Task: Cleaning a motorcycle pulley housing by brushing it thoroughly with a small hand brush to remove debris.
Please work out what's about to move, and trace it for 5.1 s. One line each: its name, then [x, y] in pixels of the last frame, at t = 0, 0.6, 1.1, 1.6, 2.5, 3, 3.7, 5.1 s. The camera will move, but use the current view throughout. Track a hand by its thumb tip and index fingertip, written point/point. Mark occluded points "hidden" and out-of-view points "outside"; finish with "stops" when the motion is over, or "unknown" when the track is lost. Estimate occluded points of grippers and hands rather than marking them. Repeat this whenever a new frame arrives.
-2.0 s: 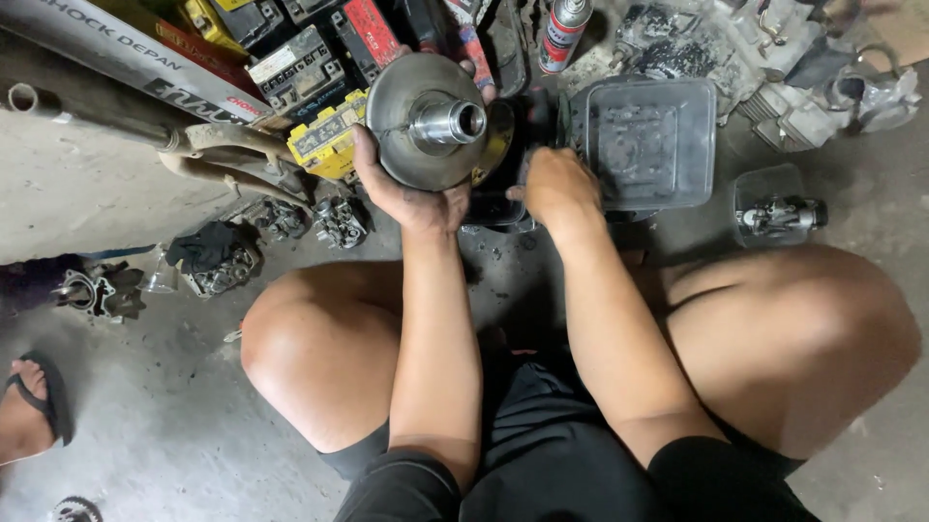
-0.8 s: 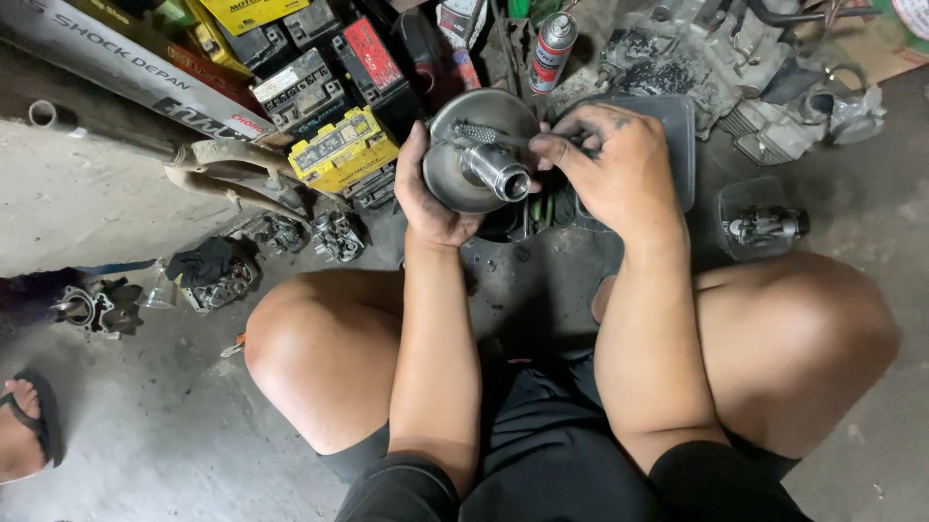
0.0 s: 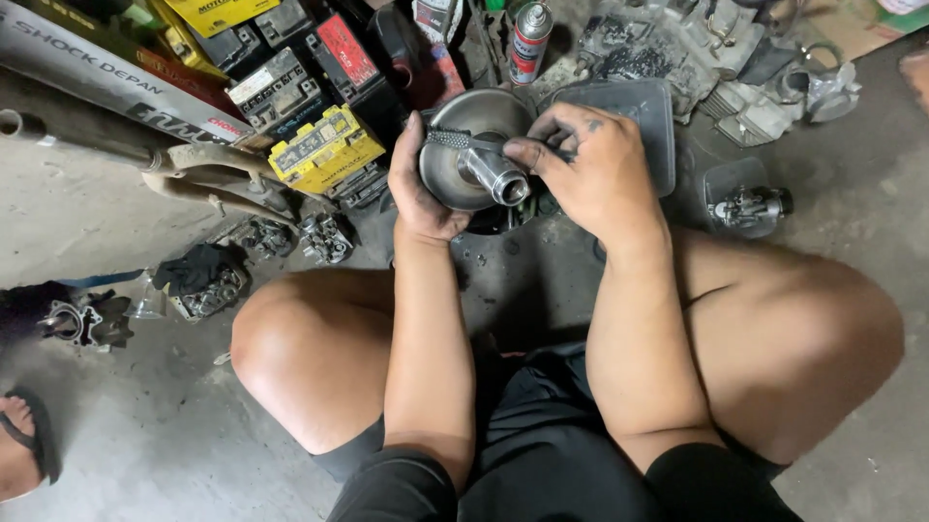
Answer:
round metal pulley with shaft: [478, 154] [481, 155] [489, 156] [487, 168] [474, 143] [472, 132] [435, 120] [418, 92]
small dark toothbrush: [493, 146] [518, 148] [530, 138] [514, 145] [504, 132] [506, 94] [517, 83] [481, 150]
left hand: [404, 106]/[467, 112] [411, 114]/[474, 114] [429, 107]/[491, 112] [432, 121]/[481, 130] [408, 101]/[473, 98] [409, 86]/[467, 90] [356, 76]/[450, 63] [338, 96]/[395, 45]
right hand: [507, 147]/[532, 145] [531, 149]/[556, 145] [541, 138]/[563, 138] [529, 146]/[552, 143] [521, 131]/[543, 123] [526, 86]/[550, 78] [535, 84]/[561, 85] [502, 148]/[516, 134]

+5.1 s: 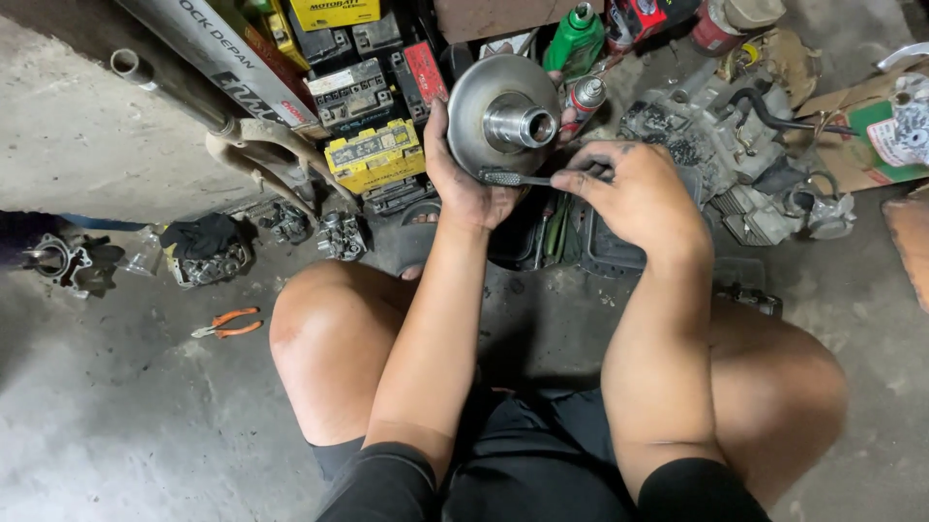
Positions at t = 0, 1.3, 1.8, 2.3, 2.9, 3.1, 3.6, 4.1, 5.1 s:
round metal pulley with shaft: [504, 119] [499, 123] [493, 122] [498, 128] [500, 125] [491, 123] [493, 115] [492, 109] [480, 110]
small dark toothbrush: [541, 181] [564, 169] [557, 186] [589, 138] [586, 145] [553, 193] [549, 195] [562, 204] [543, 228]
left hand: [434, 105]/[495, 76] [427, 100]/[510, 56] [426, 102]/[500, 52] [428, 109]/[501, 65] [424, 88]/[488, 81] [424, 106]/[490, 58] [421, 109]/[477, 69] [415, 105]/[472, 73] [409, 100]/[465, 52]
right hand: [563, 184]/[575, 176] [584, 176]/[596, 167] [580, 188]/[591, 183] [610, 147]/[621, 142] [610, 154]/[617, 167] [573, 195]/[585, 194] [571, 196]/[582, 191] [587, 206]/[603, 201] [560, 230]/[585, 224]

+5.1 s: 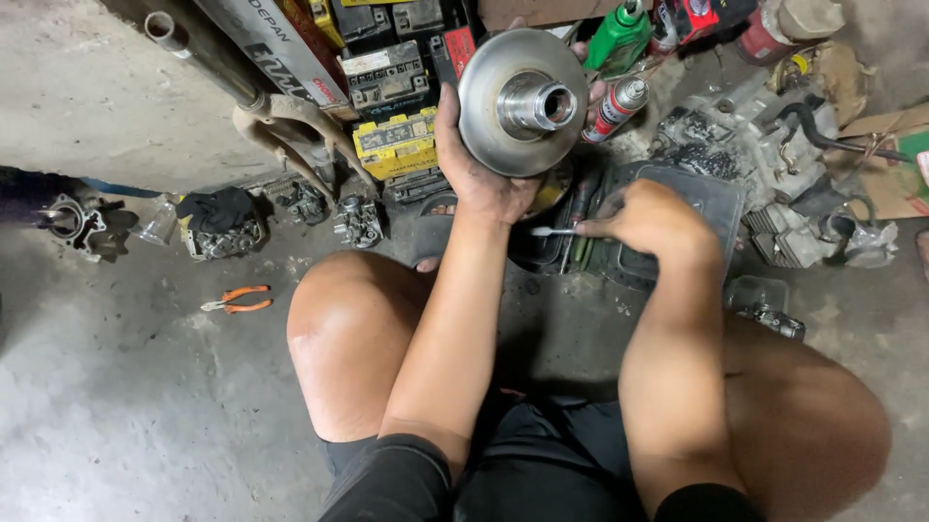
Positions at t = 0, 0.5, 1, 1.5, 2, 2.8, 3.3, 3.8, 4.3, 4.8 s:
round metal pulley with shaft: [523, 103] [554, 113] [540, 116] [547, 117] [529, 116] [550, 128] [572, 148] [582, 165] [550, 131] [549, 136]
small dark toothbrush: [568, 231] [580, 150] [577, 189] [559, 178] [612, 157] [627, 149] [642, 122] [613, 155] [627, 155] [646, 131]
left hand: [449, 87]/[514, 40] [477, 89]/[536, 73] [465, 72]/[534, 57] [469, 80]/[540, 66] [457, 92]/[532, 32] [487, 76]/[564, 89] [515, 81]/[586, 107] [546, 110]/[580, 127] [486, 76]/[563, 84] [481, 82]/[578, 73]
right hand: [586, 234]/[611, 230] [592, 162]/[613, 152] [603, 189]/[613, 184] [577, 177]/[586, 177] [632, 167]/[647, 161] [653, 162]/[663, 163] [658, 136]/[668, 144] [631, 162]/[641, 161] [653, 171]/[657, 169] [664, 140]/[674, 145]

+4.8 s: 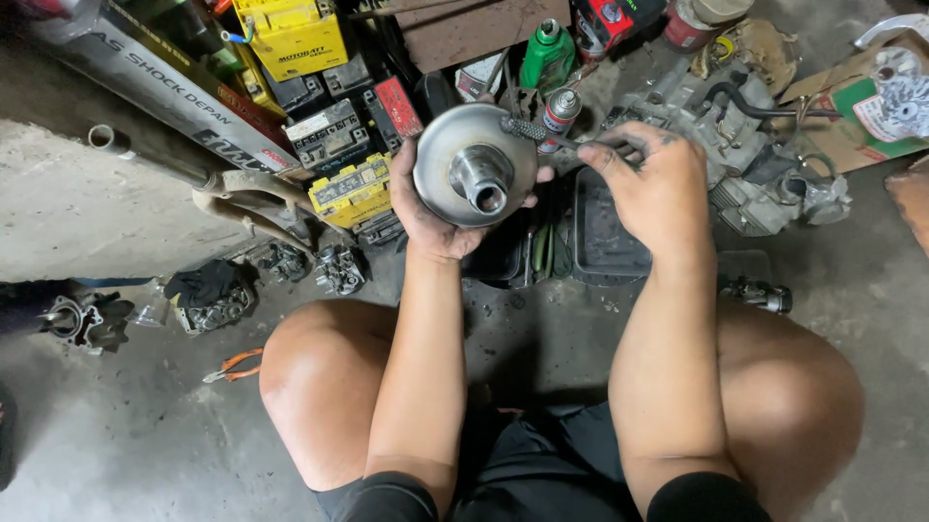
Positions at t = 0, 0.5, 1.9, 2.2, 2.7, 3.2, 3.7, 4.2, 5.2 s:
round metal pulley with shaft: [475, 167] [511, 188] [459, 162] [473, 161] [485, 164] [455, 161] [442, 160] [451, 161] [459, 167]
small dark toothbrush: [568, 144] [538, 187] [523, 201] [506, 196] [504, 200] [525, 221] [527, 212] [520, 221] [551, 167]
left hand: [397, 132]/[489, 105] [463, 145]/[505, 148] [380, 135]/[466, 116] [392, 130]/[469, 110] [413, 148]/[485, 117] [369, 141]/[450, 116] [368, 153]/[437, 94] [381, 153]/[448, 98] [380, 153]/[454, 103]
right hand: [583, 149]/[597, 151] [558, 187]/[568, 182] [550, 202]/[555, 210] [520, 196]/[532, 190] [525, 198]/[534, 189] [541, 218]/[553, 213] [546, 215]/[554, 203] [542, 222]/[550, 211] [571, 176]/[580, 174]

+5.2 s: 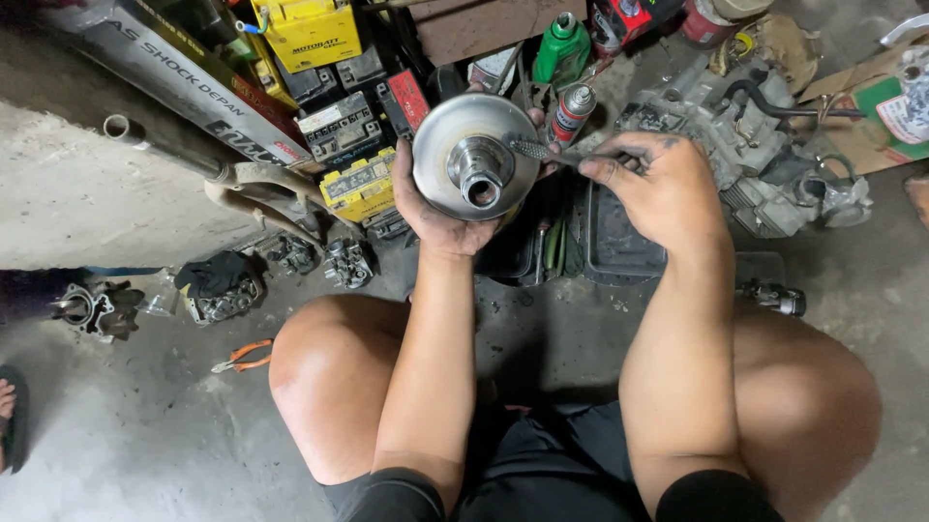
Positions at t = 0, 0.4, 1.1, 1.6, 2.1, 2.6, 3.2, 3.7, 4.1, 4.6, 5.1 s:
round metal pulley with shaft: [476, 158] [472, 150] [480, 152] [490, 154] [504, 152] [486, 149] [504, 154] [482, 147] [482, 147] [469, 146] [469, 143]
small dark toothbrush: [569, 160] [534, 211] [531, 217] [533, 216] [525, 209] [550, 211] [520, 196] [532, 214] [575, 178] [553, 217] [519, 249]
left hand: [397, 143]/[473, 93] [397, 136]/[473, 85] [404, 126]/[472, 92] [413, 130]/[475, 112] [440, 142]/[510, 96] [407, 130]/[465, 105] [438, 143]/[507, 94] [405, 118]/[477, 94] [406, 130]/[467, 112] [403, 141]/[472, 85] [386, 135]/[457, 83]
right hand: [590, 169]/[599, 167] [553, 210]/[562, 204] [550, 216]/[560, 209] [555, 212]/[564, 207] [546, 212]/[561, 186] [574, 214]/[581, 206] [544, 205]/[561, 169] [551, 214]/[561, 211] [596, 185]/[607, 181] [573, 220]/[588, 218] [529, 247]/[555, 240]

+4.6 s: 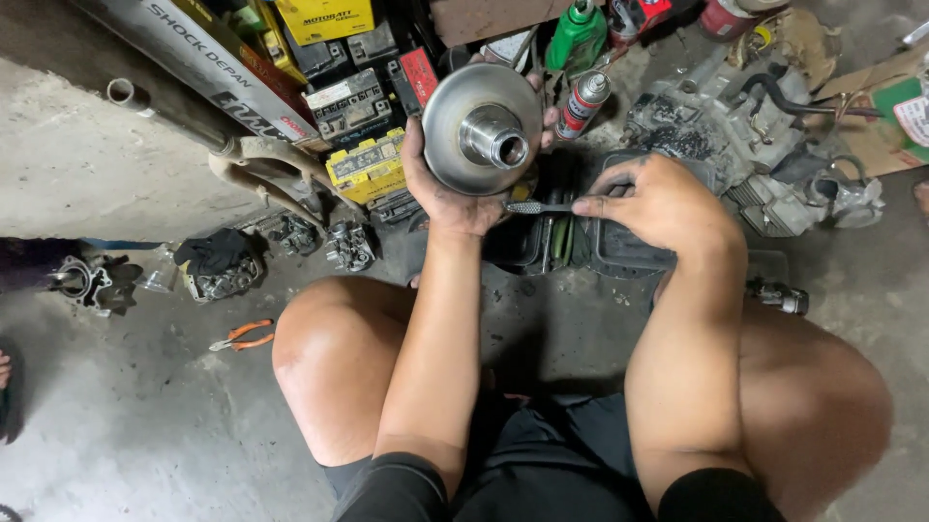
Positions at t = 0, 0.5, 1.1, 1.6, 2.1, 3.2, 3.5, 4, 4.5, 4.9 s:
round metal pulley with shaft: [482, 129] [481, 126] [487, 132] [492, 130] [521, 152] [490, 137] [496, 135] stops
small dark toothbrush: [562, 207] [524, 239] [536, 239] [622, 123] [580, 126] [578, 170] [578, 157] [545, 189] [544, 191] [576, 163]
left hand: [414, 120]/[488, 65] [397, 113]/[472, 62] [402, 102]/[474, 80] [418, 115]/[492, 67] [445, 107]/[523, 106] [406, 101]/[491, 76] [415, 115]/[486, 94] [419, 102]/[490, 76] [420, 102]/[494, 60] [418, 104]/[482, 89]
right hand: [583, 211]/[598, 209] [535, 237]/[560, 231] [549, 235]/[571, 231] [648, 139]/[652, 144] [584, 139]/[594, 139] [602, 176]/[614, 171] [599, 170]/[609, 164] [567, 188]/[575, 186] [568, 193]/[574, 190] [599, 169]/[609, 164]

